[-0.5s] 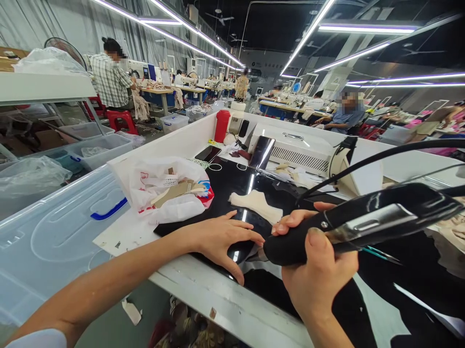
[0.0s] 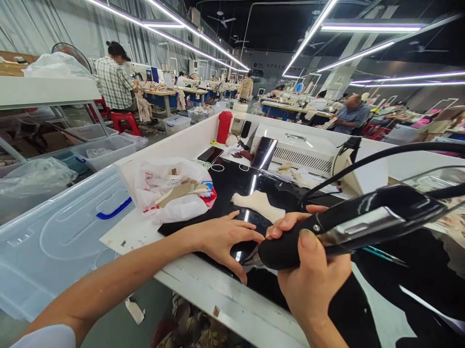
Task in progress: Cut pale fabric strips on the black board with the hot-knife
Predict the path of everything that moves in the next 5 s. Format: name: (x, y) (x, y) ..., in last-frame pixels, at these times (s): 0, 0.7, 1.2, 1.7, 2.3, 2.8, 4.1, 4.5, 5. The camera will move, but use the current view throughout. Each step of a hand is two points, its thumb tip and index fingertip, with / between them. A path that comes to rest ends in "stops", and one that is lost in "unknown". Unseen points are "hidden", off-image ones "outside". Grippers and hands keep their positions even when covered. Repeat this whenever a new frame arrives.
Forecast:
black corded hot-knife: (352, 227) (408, 228) (375, 218) (378, 219) (397, 233) (395, 238) (409, 244) (407, 244) (429, 242)
sheer pale fabric piece: (254, 261) (261, 247) (264, 260) (264, 260) (263, 260) (263, 260) (269, 266) (274, 264) (283, 258)
left hand: (247, 283)/(273, 243) (239, 220)/(249, 229) (270, 278)/(276, 249) (266, 282)/(275, 250) (266, 283)/(275, 251) (266, 285)/(275, 249) (264, 268)/(268, 270) (265, 271)/(272, 271) (264, 284)/(275, 279)
right hand: (298, 226)/(308, 213) (356, 217)/(374, 210) (334, 210)/(349, 201) (335, 211)/(348, 200) (347, 223)/(358, 215) (343, 229)/(355, 218) (354, 236)/(366, 222) (352, 234)/(367, 223) (372, 231)/(389, 221)

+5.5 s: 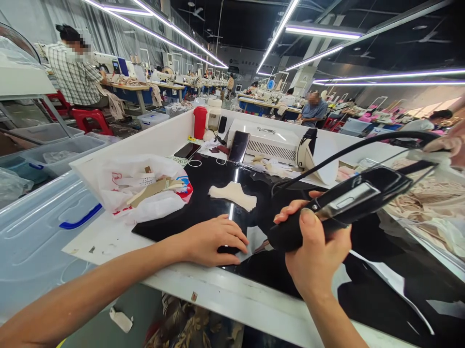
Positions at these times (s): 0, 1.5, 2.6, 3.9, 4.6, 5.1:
black corded hot-knife: (336, 208) (371, 219) (394, 224) (416, 206) stops
sheer pale fabric piece: (254, 240) (260, 245) (263, 246) (245, 207) (234, 193) (241, 198)
left hand: (240, 265)/(249, 260) (240, 275)/(253, 263) (239, 273)/(251, 263) (241, 209)/(241, 203) (233, 190)/(231, 182) (232, 196)/(231, 197)
right hand: (303, 207)/(314, 198) (330, 213)/(344, 200) (350, 215)/(364, 203) (256, 211)/(251, 215) (242, 190)/(238, 194) (290, 264)/(283, 256)

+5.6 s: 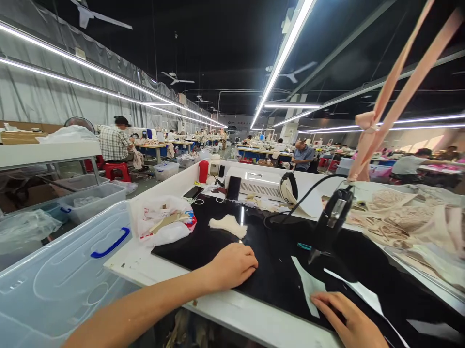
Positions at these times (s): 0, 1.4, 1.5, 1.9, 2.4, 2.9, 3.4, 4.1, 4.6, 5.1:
sheer pale fabric piece: (310, 285) (304, 281) (306, 280) (305, 280) (306, 268) (323, 255) (346, 237) (265, 274) (240, 257) (240, 257)
left hand: (253, 269)/(254, 270) (303, 297)/(303, 301) (302, 297)/(302, 301) (301, 299)/(300, 304) (299, 304)/(303, 311) (298, 303)/(305, 314) (300, 303)/(305, 311) outside (234, 296)/(242, 293) (238, 276)/(241, 268)
right hand: (312, 298)/(310, 300) (315, 291)/(308, 290) (311, 294)/(306, 293) (314, 294)/(307, 302) (311, 251)/(310, 252) unknown

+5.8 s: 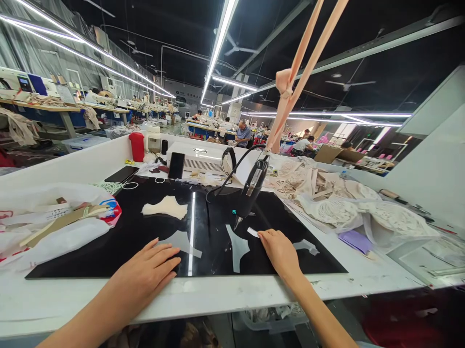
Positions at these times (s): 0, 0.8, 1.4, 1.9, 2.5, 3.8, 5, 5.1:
sheer pale fabric strip: (254, 232) (253, 231) (252, 230) (255, 228) (258, 230) (268, 237) (290, 236) (294, 238)
white curved fabric piece: (255, 234) (256, 234) (254, 233) (252, 233) (252, 233) (262, 241) (268, 240) (269, 240)
left hand: (172, 273)/(182, 263) (166, 283)/(178, 274) (159, 303)/(174, 295) (158, 315)/(175, 311) (219, 289)/(228, 294) (269, 238)/(262, 241) (258, 235)/(257, 243) (257, 235)/(255, 242)
right hand: (261, 235)/(259, 239) (258, 236)/(261, 238) (255, 237)/(257, 233) (255, 238)/(257, 231) (258, 237)/(259, 234) (269, 240)/(262, 243) (297, 236)/(291, 236) (308, 236)/(301, 237)

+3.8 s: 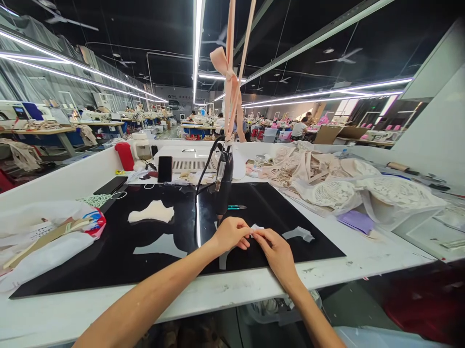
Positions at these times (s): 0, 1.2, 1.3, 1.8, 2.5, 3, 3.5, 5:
sheer pale fabric strip: (256, 230) (279, 226) (283, 227) (314, 232) (198, 284) (166, 275) (156, 274) (150, 261)
left hand: (257, 231)/(250, 235) (246, 229)/(245, 237) (246, 229)/(244, 237) (247, 233)/(243, 232) (210, 284)/(203, 285) (168, 256)/(162, 261) (144, 260)/(133, 272) (130, 254)/(123, 271)
right hand: (256, 233)/(252, 236) (285, 225)/(281, 226) (295, 224)/(291, 225) (335, 223)/(331, 224) (207, 269)/(206, 273) (168, 288)/(179, 297) (169, 265)/(185, 287) (167, 258)/(181, 283)

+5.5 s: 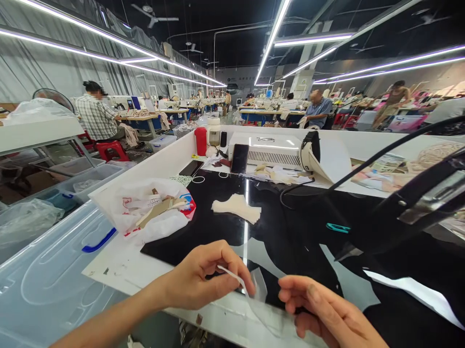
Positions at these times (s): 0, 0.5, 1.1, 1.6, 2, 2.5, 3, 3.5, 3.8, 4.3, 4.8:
sheer pale fabric strip: (254, 292) (264, 293) (265, 261) (259, 253) (258, 254) (259, 254) (260, 254) (264, 248) (264, 248) (266, 257) (276, 277)
left hand: (241, 280)/(229, 281) (254, 282)/(254, 278) (263, 255)/(257, 258) (251, 246)/(247, 247) (251, 249)/(245, 252) (251, 250)/(245, 252) (250, 247)/(244, 249) (268, 262)/(264, 257) (266, 264)/(264, 256) (267, 265)/(263, 256) (273, 288)/(264, 273)

